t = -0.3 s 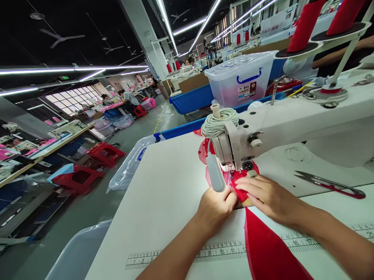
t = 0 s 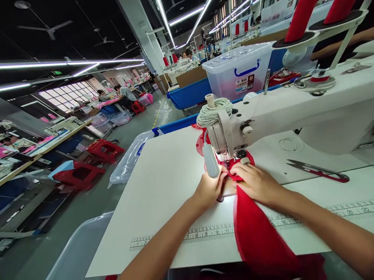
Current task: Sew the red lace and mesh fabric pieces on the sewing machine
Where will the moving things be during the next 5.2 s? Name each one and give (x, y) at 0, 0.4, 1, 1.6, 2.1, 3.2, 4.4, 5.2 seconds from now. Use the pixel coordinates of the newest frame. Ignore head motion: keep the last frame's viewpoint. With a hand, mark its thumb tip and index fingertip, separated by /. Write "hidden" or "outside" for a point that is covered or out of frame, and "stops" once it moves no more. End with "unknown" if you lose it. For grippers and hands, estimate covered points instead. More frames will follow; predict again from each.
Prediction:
red lace and mesh fabric piece: (236, 168) (233, 165) (235, 165) (237, 166) (235, 165) (201, 142) stops
red lace and mesh fabric piece: (260, 233) (258, 224) (257, 225) (257, 225) (256, 224) (251, 212) stops
left hand: (225, 172)/(228, 176) (228, 177)/(232, 176) (226, 166)/(230, 172) (230, 173)/(232, 177) (230, 175)/(235, 176) (258, 209)/(238, 183) (257, 205)/(234, 174) (259, 206)/(233, 179)
right hand: (238, 179)/(232, 177) (239, 170)/(236, 177) (248, 167)/(245, 163) (254, 161)/(250, 160) (240, 173)/(237, 176) (246, 178)/(244, 184) (247, 174)/(237, 176) (246, 180)/(231, 180)

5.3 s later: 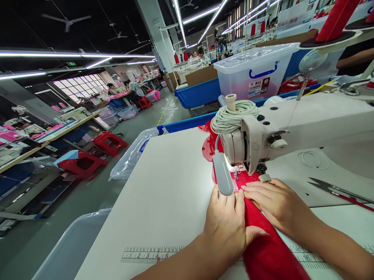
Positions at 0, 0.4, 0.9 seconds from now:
left hand: (278, 235)/(244, 194) (271, 224)/(243, 187) (272, 226)/(244, 188)
right hand: (261, 198)/(242, 195) (257, 192)/(242, 191) (256, 191)/(245, 195)

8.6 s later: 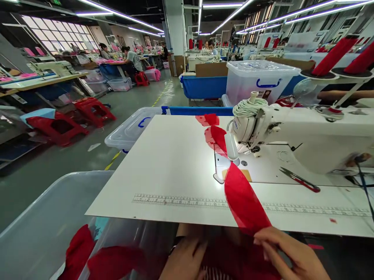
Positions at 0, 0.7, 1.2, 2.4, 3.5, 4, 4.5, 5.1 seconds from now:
red lace and mesh fabric piece: (244, 200) (248, 198) (243, 195) (248, 193) (253, 204) (252, 202) (251, 203) (246, 191)
left hand: (199, 269)/(208, 243) (248, 213)/(251, 205) (261, 204)/(255, 212) (236, 187)/(236, 186) (241, 176)/(242, 183) (240, 172)/(238, 178) (230, 177)/(239, 178) (230, 166)/(234, 169)
right hand: (262, 244)/(252, 243) (260, 202)/(257, 200) (259, 205)/(256, 202) (255, 174)/(251, 174) (255, 175)/(258, 177) (266, 178)/(263, 178) (242, 172)/(236, 175) (249, 177)/(244, 180)

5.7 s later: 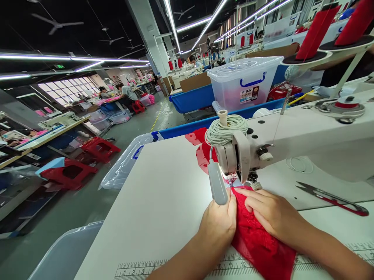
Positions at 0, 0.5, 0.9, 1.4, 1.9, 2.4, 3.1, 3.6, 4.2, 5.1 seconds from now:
left hand: (226, 205)/(233, 199) (225, 205)/(234, 199) (227, 203)/(235, 195) (226, 202)/(233, 195) (226, 200)/(232, 196) (225, 201)/(232, 193) (259, 238)/(240, 203) (263, 248)/(240, 200) (259, 235)/(238, 193) (259, 242)/(238, 200)
right hand: (256, 207)/(256, 218) (256, 203)/(255, 214) (257, 203)/(255, 212) (255, 203)/(250, 210) (256, 202)/(249, 209) (254, 201)/(251, 210) (262, 210)/(243, 206) (261, 207)/(245, 205) (255, 203)/(240, 201) (249, 205)/(244, 204)

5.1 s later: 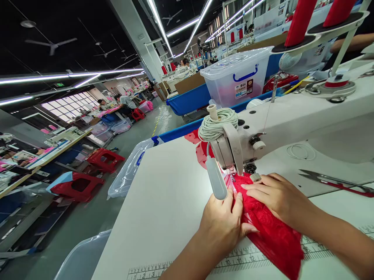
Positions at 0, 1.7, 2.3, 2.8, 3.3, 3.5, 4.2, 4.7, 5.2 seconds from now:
red lace and mesh fabric piece: (268, 224) (263, 202) (263, 202) (263, 202) (260, 203) (256, 197) (255, 196) (253, 197) (263, 176)
left hand: (265, 234)/(240, 194) outside outside unknown
right hand: (252, 198)/(247, 198) outside unknown

